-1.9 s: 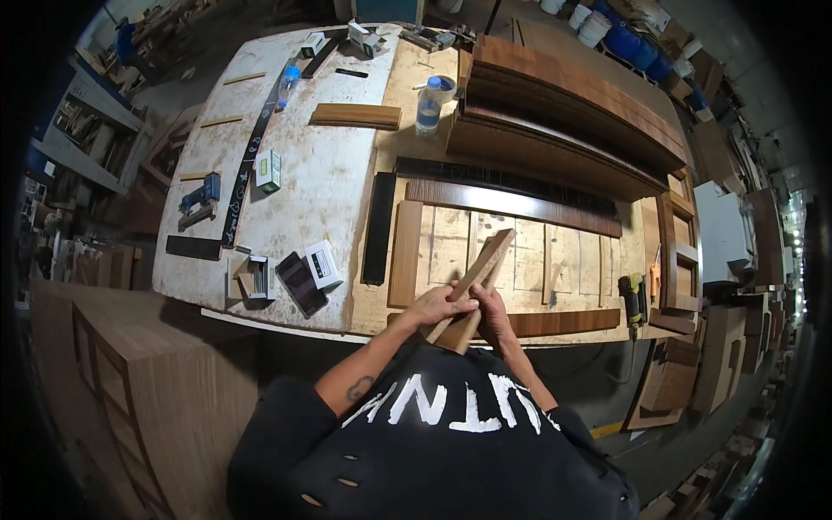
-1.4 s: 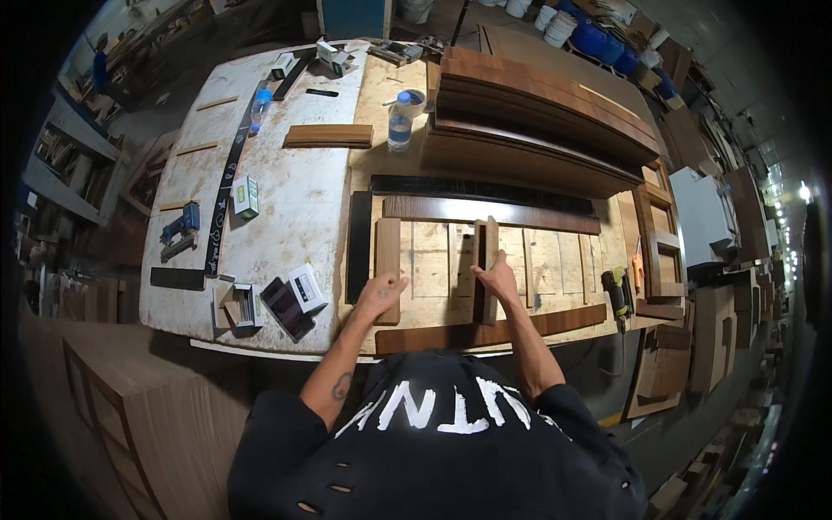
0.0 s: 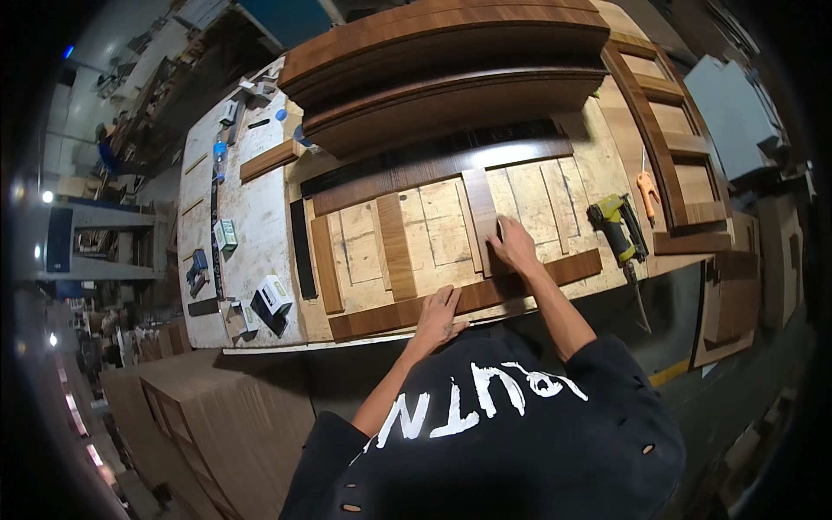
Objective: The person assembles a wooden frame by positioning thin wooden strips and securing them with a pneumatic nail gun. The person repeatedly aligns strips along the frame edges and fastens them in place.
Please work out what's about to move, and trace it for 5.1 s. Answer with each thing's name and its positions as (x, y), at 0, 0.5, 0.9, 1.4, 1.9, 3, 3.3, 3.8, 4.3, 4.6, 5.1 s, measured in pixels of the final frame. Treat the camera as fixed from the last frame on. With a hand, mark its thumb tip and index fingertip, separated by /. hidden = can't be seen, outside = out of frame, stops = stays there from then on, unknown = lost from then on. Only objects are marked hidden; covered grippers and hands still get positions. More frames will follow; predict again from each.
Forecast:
short brown wooden strip: (484, 221) (488, 221) (505, 215) (505, 221) (496, 221) (485, 218) stops
short brown wooden strip: (266, 159) (266, 159) (266, 159) (266, 159) (269, 166) (499, 218) (569, 214) (564, 205) (563, 202) (570, 198) (570, 198)
long brown wooden rail: (471, 298) (458, 310) (444, 301) (468, 306) (468, 306) (468, 306) (456, 307) (457, 303) (467, 301) stops
long glossy dark wooden rail: (439, 166) (439, 166) (439, 166) (439, 166) (439, 166) (439, 166) (439, 166) (439, 166) (439, 166) (445, 156) (434, 151)
left hand: (465, 324)/(455, 289) (445, 325)/(451, 295) (453, 313)/(456, 286) (321, 186)/(313, 180) (306, 163)/(301, 145) (434, 237)/(431, 223) (509, 279)/(498, 271) (526, 300)/(508, 281) (526, 290)/(506, 276) (503, 297)/(483, 286) (478, 315)/(461, 310)
right hand: (491, 237)/(501, 221) (490, 266)/(505, 240) (498, 257)/(518, 235) (502, 270)/(516, 244) (498, 272)/(519, 251) (510, 272)/(532, 234) (566, 260)/(585, 234) (562, 252)/(571, 233) (560, 234)/(569, 222) (568, 144)/(583, 139) (563, 136)/(558, 133)

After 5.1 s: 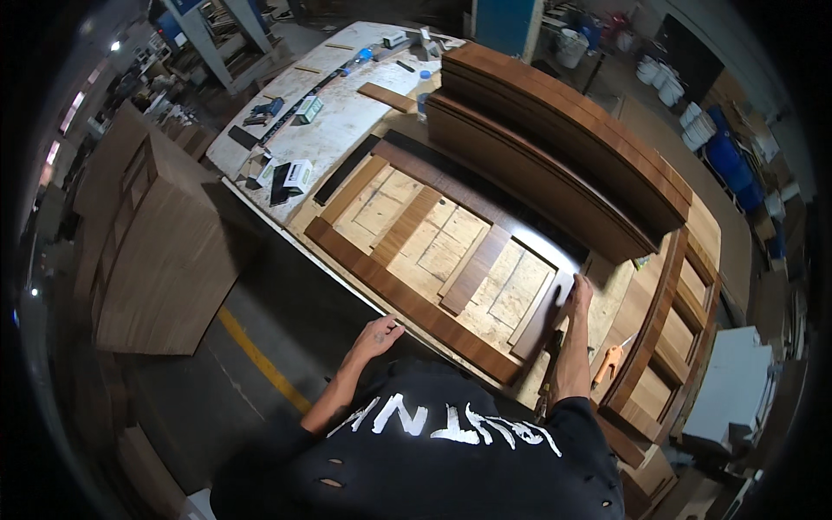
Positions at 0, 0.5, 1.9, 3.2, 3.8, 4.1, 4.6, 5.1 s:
yellow pneumatic nail gun: (555, 360) (555, 360) (555, 360) (555, 360) (556, 353) (586, 342) (583, 290) (581, 288)
short brown wooden strip: (542, 316) (534, 312) (529, 303) (533, 306) (540, 305) stops
left hand: (403, 329)/(395, 316) (392, 325)/(383, 313) (542, 305)/(520, 275) (535, 320)/(527, 280) (547, 310)/(533, 280) (549, 311)/(533, 283) (548, 325)/(537, 289) (542, 314)/(538, 288)
right hand: (575, 274)/(574, 270) (526, 328)/(544, 318) (500, 358)/(514, 344) (547, 301)/(550, 292) (536, 367)/(572, 348) (579, 343)/(580, 346) (577, 299)/(580, 301) (575, 298)/(578, 299)

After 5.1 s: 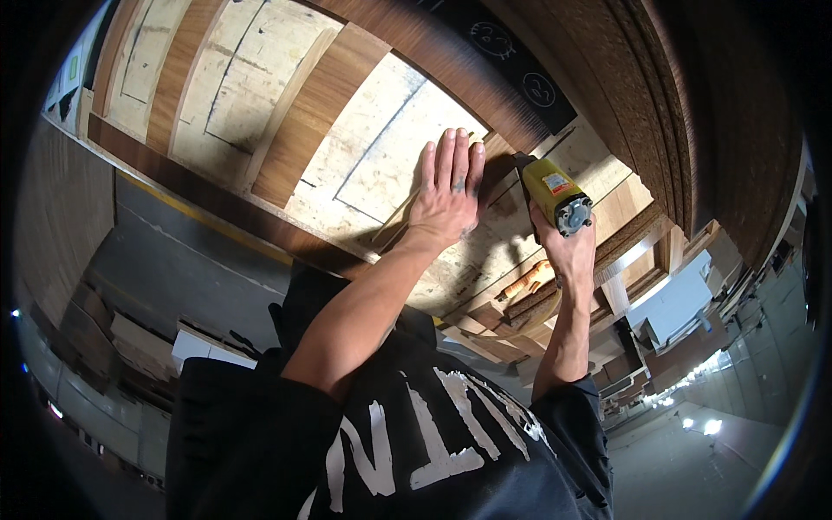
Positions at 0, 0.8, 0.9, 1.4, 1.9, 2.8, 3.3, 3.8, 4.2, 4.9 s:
yellow pneumatic nail gun: (554, 195) (542, 179) (541, 184) (536, 189) (532, 192) (441, 61) (436, 60) (431, 44) (415, 75) (402, 87)
short brown wooden strip: (178, 71) (178, 71) (178, 71) (178, 71) (178, 71) (178, 71) (178, 71) (178, 71) (178, 71) (182, 52)
short brown wooden strip: (315, 114) (315, 114) (315, 114) (315, 114) (315, 109) (318, 119) (320, 125) (319, 125) (316, 129) (291, 148)
short brown wooden strip: (472, 188) (468, 192) (472, 194) (423, 223) stops
left hand: (471, 188)/(477, 143) (478, 187)/(477, 141) (477, 187)/(477, 142) (441, 145)/(413, 87) (368, 103)/(337, 49) unknown
right hand: (533, 206)/(542, 200) (527, 199)/(535, 188) (528, 204)/(533, 190) (523, 196)/(533, 174) (519, 201)/(530, 191) (428, 89)/(448, 72) (429, 87)/(448, 70) (416, 65)/(440, 67) (403, 99)/(428, 92) (389, 103)/(410, 93)

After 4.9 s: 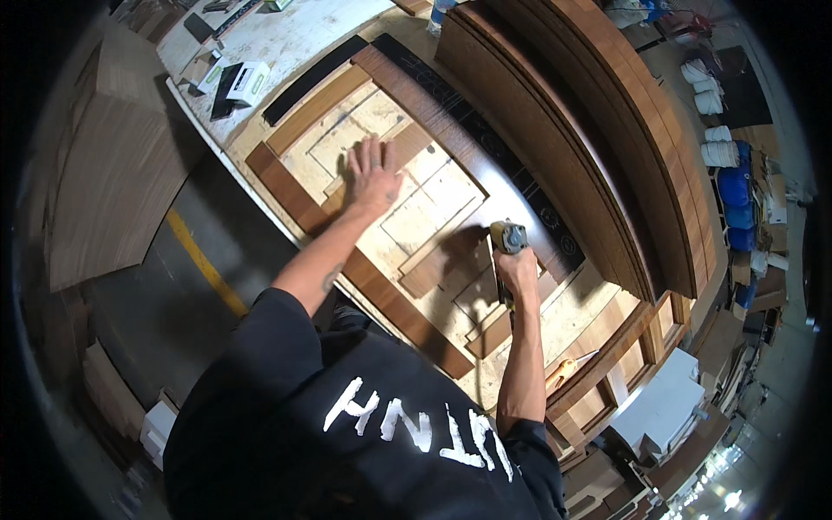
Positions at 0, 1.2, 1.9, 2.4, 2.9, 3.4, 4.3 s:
yellow pneumatic nail gun: (507, 242) (469, 171) (467, 162) (463, 157) (435, 162) (440, 166) (439, 179)
short brown wooden strip: (317, 109) (317, 109) (317, 109) (317, 109) (317, 109) (292, 54) (321, 54)
short brown wooden strip: (386, 164) (398, 175) (399, 170) (397, 172) (374, 183) (374, 176) (374, 176)
left hand: (405, 176)/(389, 141) (413, 198)/(396, 159) (409, 190)/(398, 159) (412, 193)/(399, 159) (413, 185)/(402, 149) (342, 124)/(329, 85) (342, 120)/(322, 78)
right hand: (499, 249)/(504, 246) (452, 178)/(465, 177) (447, 169)/(461, 172) (445, 162)/(460, 161) (423, 171)/(430, 168) (421, 171)/(436, 174) (420, 181)/(433, 186)

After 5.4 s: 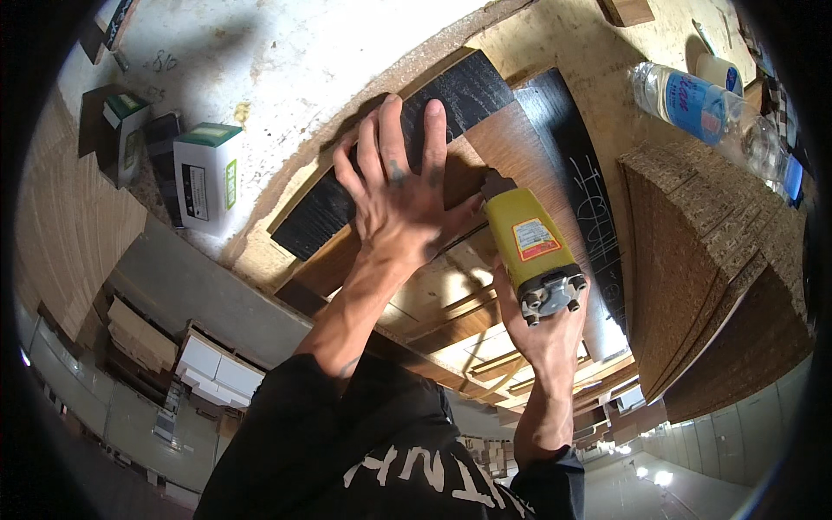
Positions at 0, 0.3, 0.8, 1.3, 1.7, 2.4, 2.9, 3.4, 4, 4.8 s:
yellow pneumatic nail gun: (530, 247) (533, 246) (529, 241) (537, 217) (527, 259) (529, 396) (536, 397) stops
short brown wooden strip: (397, 214) (396, 214) (396, 217) (386, 227) (368, 233) (385, 239) stops
long brown wooden rail: (397, 354) (397, 354) (397, 354) (397, 354) (397, 354) (440, 372) (450, 385) (460, 389) (452, 379) (463, 383)
left hand: (484, 199)/(436, 104) (484, 196)/(440, 104) (485, 202)/(443, 104) (484, 199)/(441, 104) (483, 182)/(434, 99) (317, 227)/(276, 199) (296, 223)/(247, 193) (304, 225)/(266, 195) (485, 382)/(504, 369) (475, 379)/(507, 375)
right hand: (490, 271)/(515, 255) (500, 281)/(520, 238) (496, 278)/(521, 247) (504, 248)/(530, 221) (503, 278)/(513, 261) (520, 394)/(533, 390) (503, 384)/(519, 385) (502, 379)/(514, 375) (502, 375)/(513, 368) (501, 374)/(510, 366)

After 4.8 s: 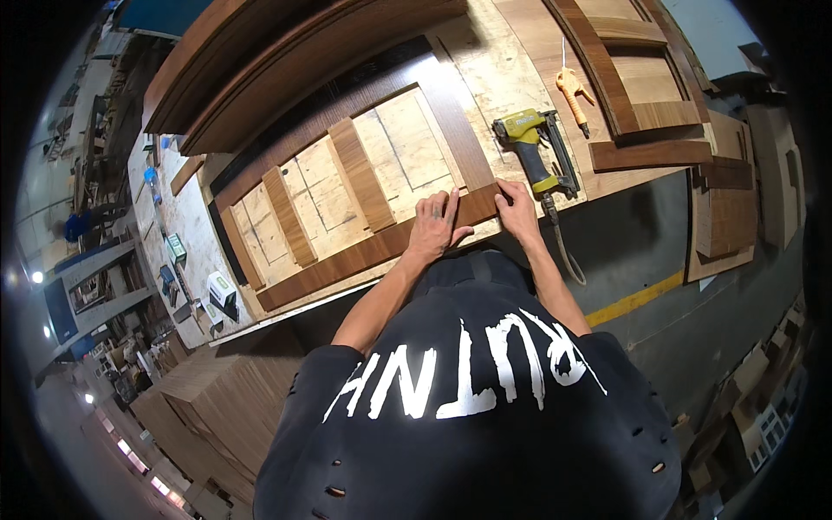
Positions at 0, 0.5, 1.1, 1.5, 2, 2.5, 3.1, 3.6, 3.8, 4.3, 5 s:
yellow pneumatic nail gun: (534, 149) (534, 149) (534, 149) (534, 149) (534, 149) (526, 135) (527, 179) (522, 191) (522, 190) (513, 192) (528, 202)
long brown wooden rail: (381, 246) (378, 247) (378, 245) (378, 246) (377, 247) (375, 248) (374, 254) (375, 253) (376, 253) (376, 253) (365, 253)
left hand: (471, 231)/(457, 190) (471, 228)/(457, 188) (473, 227)/(460, 186) (476, 225)/(467, 187) (481, 225)/(476, 188) (482, 226)/(479, 191) (487, 226)/(483, 189) (487, 224)/(483, 188) (488, 225)/(484, 189) (487, 222)/(480, 186) (432, 244)/(402, 205)
right hand: (496, 195)/(498, 180) (497, 194)/(498, 180) (498, 193)/(497, 180) (500, 194)/(498, 181) (501, 197)/(499, 183) (527, 159)/(548, 129) (520, 197)/(528, 184) (529, 203)/(528, 190) (527, 204)/(528, 191) (527, 202)/(522, 192) (528, 217)/(532, 204)

